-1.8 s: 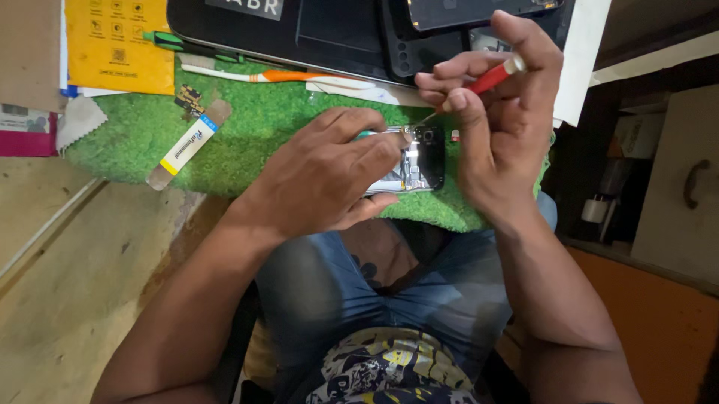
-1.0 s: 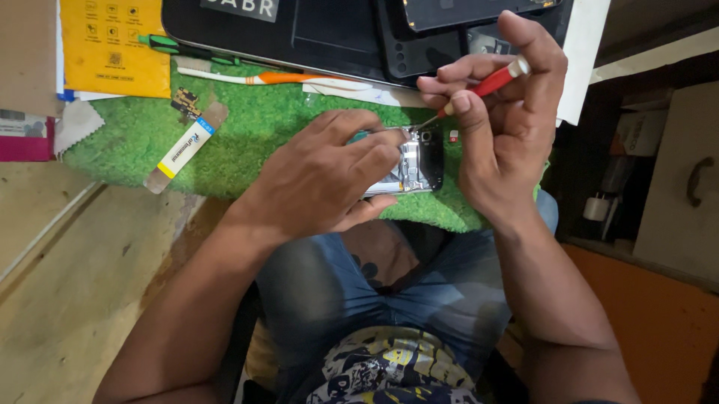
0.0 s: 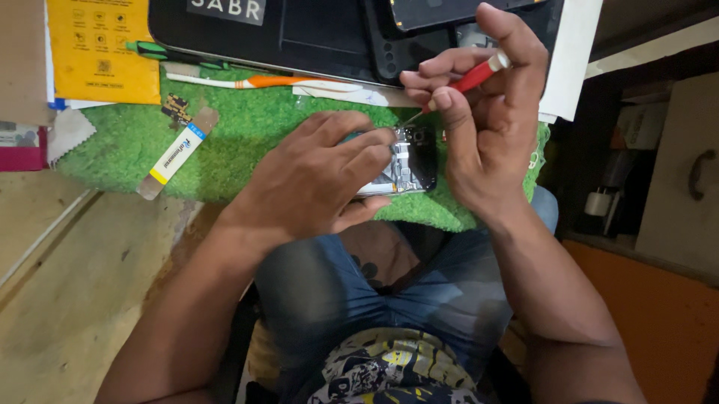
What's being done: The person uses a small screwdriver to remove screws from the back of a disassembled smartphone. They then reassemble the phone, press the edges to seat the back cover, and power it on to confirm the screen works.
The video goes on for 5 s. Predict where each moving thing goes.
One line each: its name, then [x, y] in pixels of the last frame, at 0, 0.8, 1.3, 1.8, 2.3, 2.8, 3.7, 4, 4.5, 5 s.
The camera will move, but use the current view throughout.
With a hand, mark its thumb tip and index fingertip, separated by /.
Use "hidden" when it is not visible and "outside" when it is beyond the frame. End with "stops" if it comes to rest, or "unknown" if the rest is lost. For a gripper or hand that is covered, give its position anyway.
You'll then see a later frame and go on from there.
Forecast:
red precision screwdriver with white cap: [464, 83] [468, 82] [469, 82] [469, 82] [472, 80] [475, 80] [487, 87] [539, 91] [402, 131] [382, 135]
opened smartphone with exposed battery and board: [382, 162] [384, 160] [383, 161] [383, 161] [385, 160] [384, 161] [385, 160] [381, 161] [349, 174] [346, 178]
left hand: [381, 206]/[385, 153] [381, 205]/[384, 154] [382, 206]/[383, 158] [381, 207]/[381, 161] [384, 203]/[387, 157] [385, 202]/[379, 150] [384, 204]/[382, 151] [383, 204]/[402, 158] [349, 215]/[368, 172] [344, 226]/[368, 180]
right hand: [439, 91]/[490, 28] [442, 90]/[493, 26] [442, 89]/[491, 28] [442, 86]/[493, 26] [444, 86]/[495, 26] [448, 87]/[500, 26] [463, 86]/[516, 30] [517, 90]/[570, 32] [410, 139]/[391, 123] [395, 132]/[383, 115]

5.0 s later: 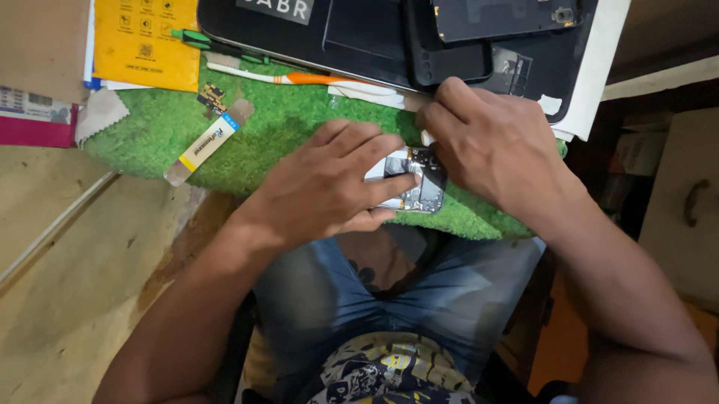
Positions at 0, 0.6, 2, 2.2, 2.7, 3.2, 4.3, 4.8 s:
red precision screwdriver with white cap: [428, 138] [444, 163] [512, 121] [514, 119] [514, 118] [513, 131] [521, 124] [521, 124]
opened smartphone with exposed battery and board: [391, 176] [395, 185] [411, 177] [414, 176] [413, 176] [415, 173] stops
left hand: [384, 223]/[415, 179] [394, 222]/[418, 186] [404, 219]/[431, 180] [408, 220]/[433, 177] [408, 219]/[433, 178] [412, 212]/[436, 179] stops
right hand: [440, 136]/[431, 118] [446, 168]/[433, 151] [507, 121]/[540, 100] [507, 118]/[541, 89] [507, 118]/[539, 93] [508, 131]/[544, 101] [514, 123]/[551, 93] [513, 126]/[551, 96]

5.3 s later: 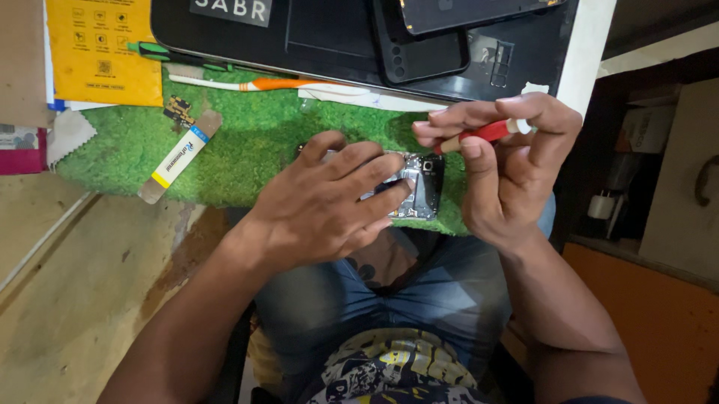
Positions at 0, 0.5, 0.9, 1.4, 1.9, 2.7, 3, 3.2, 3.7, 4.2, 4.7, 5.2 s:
red precision screwdriver with white cap: [479, 136] [481, 133] [480, 132] [479, 133] [464, 145] [423, 166] [418, 171] [410, 166] [418, 175] [407, 167] [419, 171] outside
opened smartphone with exposed battery and board: [385, 183] [384, 184] [384, 184] [386, 183] [384, 183] [374, 192] [370, 197] [368, 197] [367, 200] [364, 199] [367, 199] [380, 188]
left hand: [384, 221]/[403, 188] [382, 222]/[402, 187] [381, 224]/[401, 187] [382, 221]/[402, 186] [381, 222]/[402, 187] [376, 231]/[395, 193] [370, 242]/[390, 198] [370, 240]/[389, 200] [368, 238]/[385, 200] [366, 239]/[385, 202] [369, 239]/[386, 201] [382, 229]/[405, 193]
right hand: [470, 135]/[506, 103] [471, 131]/[507, 103] [471, 134]/[505, 102] [470, 134]/[505, 102] [456, 151]/[490, 120] [404, 175]/[422, 148] [420, 153]/[425, 131] [397, 178]/[402, 159] [398, 166]/[413, 142] [372, 192]/[387, 162] [409, 170]/[421, 150] [662, 114]/[693, 78]

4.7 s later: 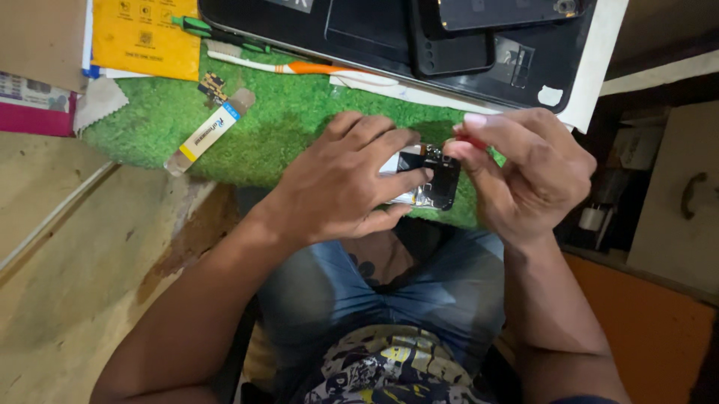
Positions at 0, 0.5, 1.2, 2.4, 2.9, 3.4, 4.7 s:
red precision screwdriver with white cap: [470, 140] outside [508, 192] [514, 149] [506, 144] [604, 106] [510, 145]
opened smartphone with exposed battery and board: [404, 174] [421, 162] [428, 152] [416, 154] [415, 153] [418, 156] [408, 160]
left hand: [403, 213]/[424, 176] [417, 203]/[446, 167] [427, 191]/[452, 152] [410, 197]/[430, 166] [411, 196]/[428, 163] [412, 197]/[434, 165] [402, 202]/[423, 174]
right hand: [457, 141]/[478, 119] [687, 101]/[716, 70] [500, 192]/[501, 171] [486, 142]/[490, 128] [488, 146]/[476, 129] [576, 117]/[579, 79] [484, 134]/[475, 125]

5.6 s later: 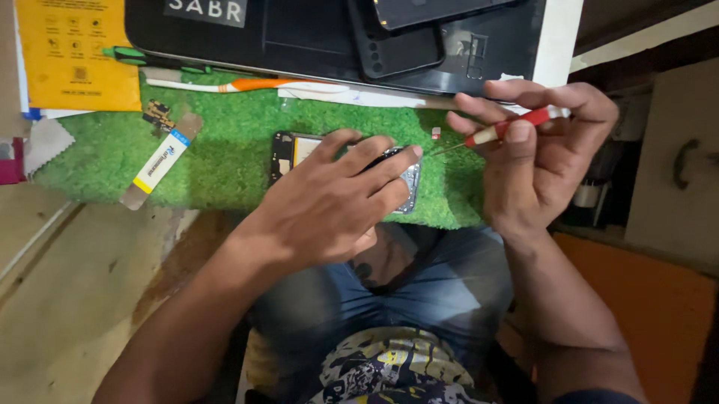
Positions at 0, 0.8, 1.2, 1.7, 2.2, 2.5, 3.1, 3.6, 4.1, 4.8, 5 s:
red precision screwdriver with white cap: [503, 129] [495, 128] [477, 138] [448, 148] [453, 146] [443, 146] [448, 148] [449, 147] [472, 153] [456, 165] [459, 170]
left hand: [370, 232]/[399, 188] [373, 227]/[397, 189] [369, 231]/[395, 189] [367, 228]/[386, 190] [362, 219]/[374, 162] [358, 218]/[368, 163] [358, 218]/[368, 165] [359, 217]/[369, 164] [362, 209]/[363, 153] stops
right hand: [526, 123]/[554, 99] [502, 122]/[532, 107] [481, 137]/[512, 118] [424, 166]/[443, 121] [440, 152]/[452, 113] [435, 140]/[441, 108] [446, 137]/[452, 106] [445, 158]/[455, 130] [449, 162]/[448, 148] [443, 178]/[442, 153] [443, 181]/[435, 161]

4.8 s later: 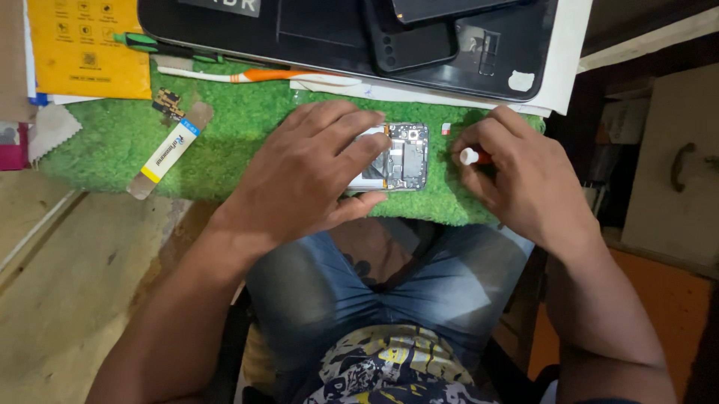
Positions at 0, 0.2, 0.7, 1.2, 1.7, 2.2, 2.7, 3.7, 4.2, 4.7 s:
red precision screwdriver with white cap: [473, 157] [475, 163] [473, 161] [497, 159] [486, 168] [490, 177] [491, 177] [492, 175] [464, 148] [438, 148]
opened smartphone with exposed battery and board: [373, 157] [372, 158] [370, 156] [370, 155] [367, 155] [366, 156] [364, 154] [354, 154] [360, 153] [363, 149]
left hand: [377, 201]/[383, 143] [375, 200]/[381, 144] [370, 202]/[374, 138] [369, 199]/[372, 139] [366, 198]/[371, 148] [367, 197]/[374, 150] [365, 194]/[371, 144] [359, 199]/[363, 190] [361, 196]/[369, 189] [359, 197]/[374, 184]
right hand: [458, 171]/[460, 146] [459, 173]/[452, 153] [461, 179]/[460, 155] [458, 150]/[474, 146] [443, 156]/[462, 129] [450, 158]/[467, 128] [446, 151]/[463, 121] [443, 146]/[462, 120] [462, 147]/[501, 102] [434, 153]/[465, 113]

